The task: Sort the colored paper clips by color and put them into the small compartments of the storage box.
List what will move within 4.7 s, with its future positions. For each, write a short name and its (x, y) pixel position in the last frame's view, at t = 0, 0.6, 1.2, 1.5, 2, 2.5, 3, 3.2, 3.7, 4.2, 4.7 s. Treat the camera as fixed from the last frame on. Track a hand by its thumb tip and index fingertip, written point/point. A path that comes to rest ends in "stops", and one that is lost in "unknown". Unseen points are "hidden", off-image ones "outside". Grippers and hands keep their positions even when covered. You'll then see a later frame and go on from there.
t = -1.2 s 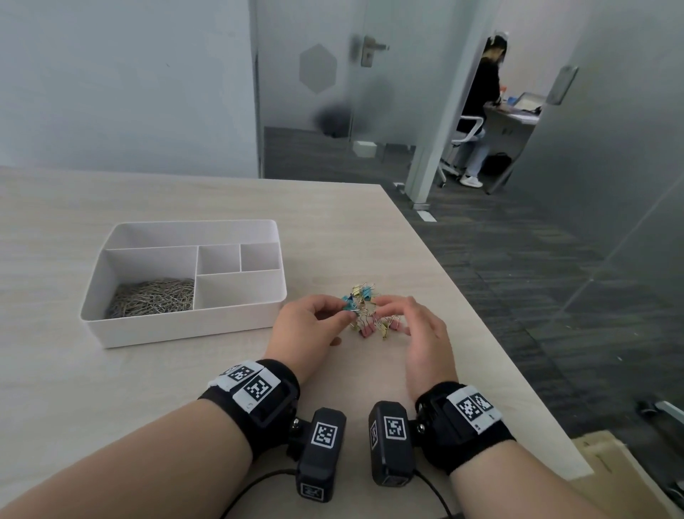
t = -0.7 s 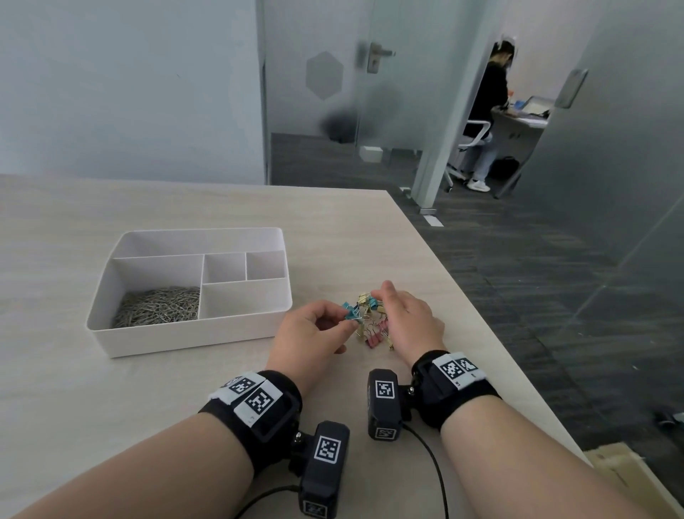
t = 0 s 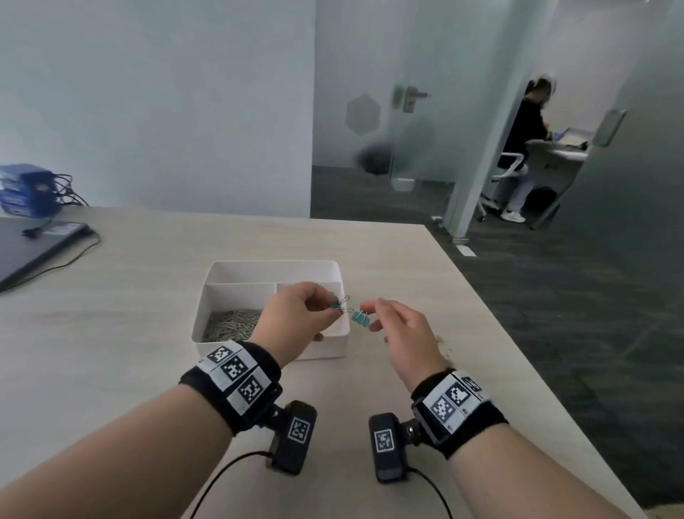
teal binder clips: (353, 314) (335, 324) (318, 334) stops
pink binder clips: (435, 361) (435, 361) (435, 361) (435, 361) (449, 353) (461, 357) (466, 354) (466, 347) (351, 296) hidden hidden
left hand: (339, 310)/(335, 308) (317, 324)/(317, 324) (410, 353)/(413, 343) (432, 360)/(423, 347) (428, 338)/(424, 341) (435, 349)/(442, 352) (437, 346)/(438, 343) (412, 324)/(410, 321) (335, 292)/(332, 289) (331, 296)/(329, 285) (408, 319)/(416, 316)
right hand: (384, 301)/(364, 308) (358, 318)/(346, 320) (458, 360)/(453, 345) (450, 363)/(432, 340) (449, 358)/(435, 340) (460, 358)/(446, 346) (469, 354)/(459, 343) (470, 349)/(461, 339) (363, 298)/(355, 295) (352, 295)/(346, 288) (451, 333)/(445, 338)

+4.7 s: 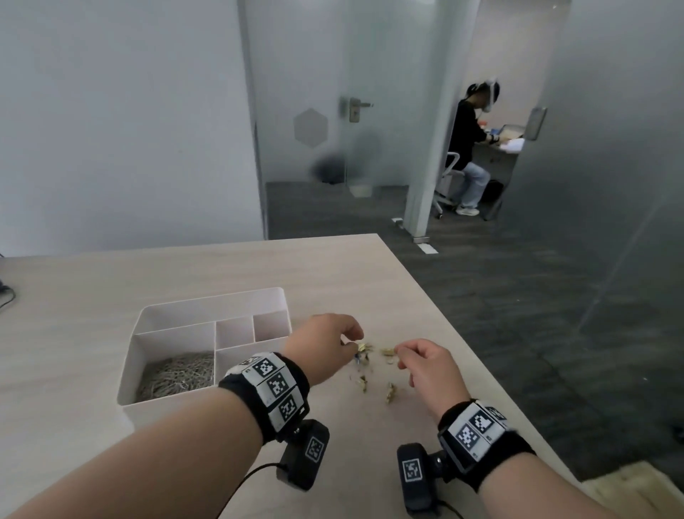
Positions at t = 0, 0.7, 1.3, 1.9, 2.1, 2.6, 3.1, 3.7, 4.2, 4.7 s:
small dark blue clip: (357, 360) (353, 351) (232, 332) hidden hidden hidden hidden hidden hidden hidden
yellow binder clips: (391, 393) (367, 368) (368, 366) (412, 371) (419, 364) (417, 365) (402, 368) (268, 290) (243, 291) hidden
yellow binder clips: (363, 348) (363, 348) (363, 348) (363, 348) (363, 348) (362, 353) (361, 358) (209, 297) (227, 312) hidden
left hand: (353, 340)/(361, 335) (350, 348)/(354, 344) (235, 332)/(229, 333) (356, 334)/(358, 325) (374, 349)/(370, 325) (397, 354)/(392, 351) (365, 350)/(360, 352) (217, 295)/(209, 299) (225, 301)/(231, 299) (153, 322)/(152, 295)
right hand: (398, 347)/(392, 353) (349, 383)/(362, 342) (356, 374)/(356, 352) (398, 380)/(403, 370) (409, 373)/(412, 361) (407, 371)/(408, 364) (392, 380)/(391, 370) (261, 298)/(258, 288) (245, 296)/(241, 279) (271, 324)/(277, 298)

